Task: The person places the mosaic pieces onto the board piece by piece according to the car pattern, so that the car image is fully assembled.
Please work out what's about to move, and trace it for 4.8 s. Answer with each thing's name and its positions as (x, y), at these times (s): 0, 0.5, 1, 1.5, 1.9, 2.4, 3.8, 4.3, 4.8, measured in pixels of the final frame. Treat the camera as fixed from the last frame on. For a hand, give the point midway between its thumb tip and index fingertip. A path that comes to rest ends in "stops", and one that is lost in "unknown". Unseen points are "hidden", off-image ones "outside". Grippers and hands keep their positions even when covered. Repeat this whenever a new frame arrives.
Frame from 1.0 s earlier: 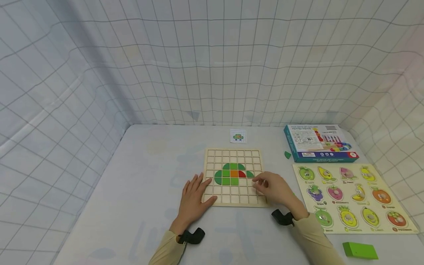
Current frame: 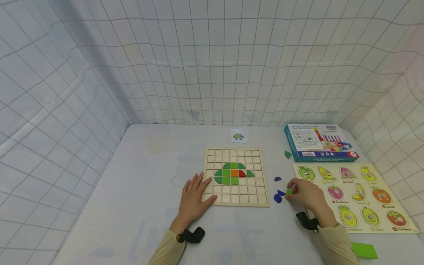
light green square tile: (289, 192) (289, 193) (290, 193) (289, 193) (288, 192) (281, 182) (243, 181) stops
right hand: (279, 194) (280, 196) (281, 196) (280, 195) (280, 194) (271, 182) (237, 180) (238, 184) (253, 171)

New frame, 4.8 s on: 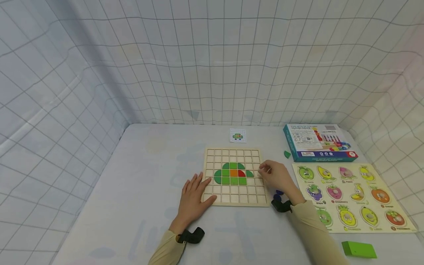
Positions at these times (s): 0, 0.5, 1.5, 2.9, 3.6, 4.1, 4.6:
dark green quarter-circle tile: (287, 155) (287, 154) (286, 154) (281, 161) (272, 168) (255, 180) (250, 181)
right hand: (253, 171) (273, 157) (276, 158) (275, 163) (263, 170) (248, 179) (244, 180)

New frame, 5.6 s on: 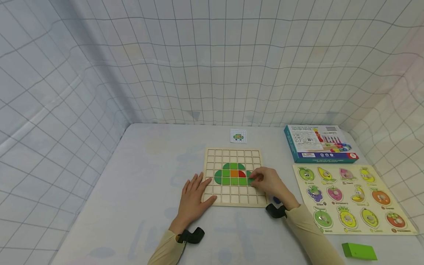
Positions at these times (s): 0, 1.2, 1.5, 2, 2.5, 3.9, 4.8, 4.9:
blue semicircle tile: (277, 180) (277, 180) (277, 179) (277, 179) (276, 181) (236, 185) (224, 188) (225, 188)
right hand: (244, 182) (271, 177) (271, 179) (270, 180) (270, 182) (230, 188) (218, 189) (218, 189)

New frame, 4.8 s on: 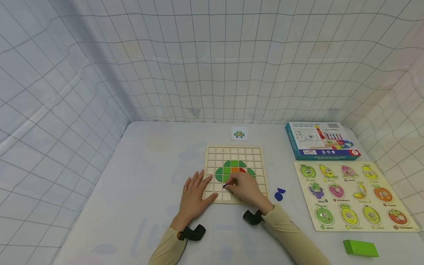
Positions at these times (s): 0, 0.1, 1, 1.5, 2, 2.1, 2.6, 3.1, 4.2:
right hand: (219, 187) (219, 186) (219, 187) (219, 186) (236, 186) (242, 185) (270, 189) (270, 192) (269, 188)

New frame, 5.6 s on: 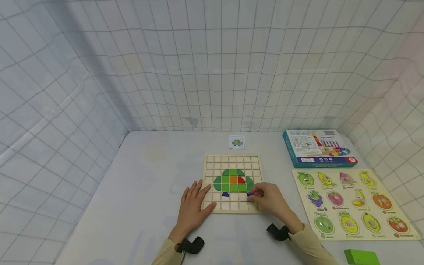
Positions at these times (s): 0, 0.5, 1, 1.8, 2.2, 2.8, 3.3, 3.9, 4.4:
blue semicircle tile: (250, 194) (227, 198) stops
right hand: (242, 197) (222, 200) (219, 198) (218, 198) (218, 199) (219, 198) (237, 199) (268, 203) (271, 207)

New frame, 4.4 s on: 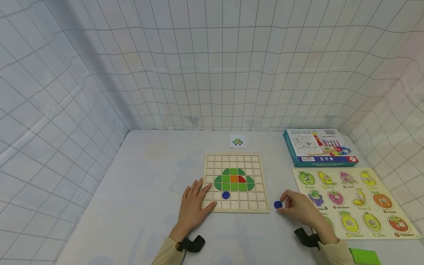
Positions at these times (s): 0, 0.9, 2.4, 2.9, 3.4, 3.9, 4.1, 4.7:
blue semicircle tile: (278, 203) (279, 201) (279, 194) (278, 191) (277, 191) (278, 191) (276, 190) (246, 192)
right hand: (271, 206) (268, 203) (271, 195) (270, 192) (270, 193) (271, 192) (267, 190) (239, 194)

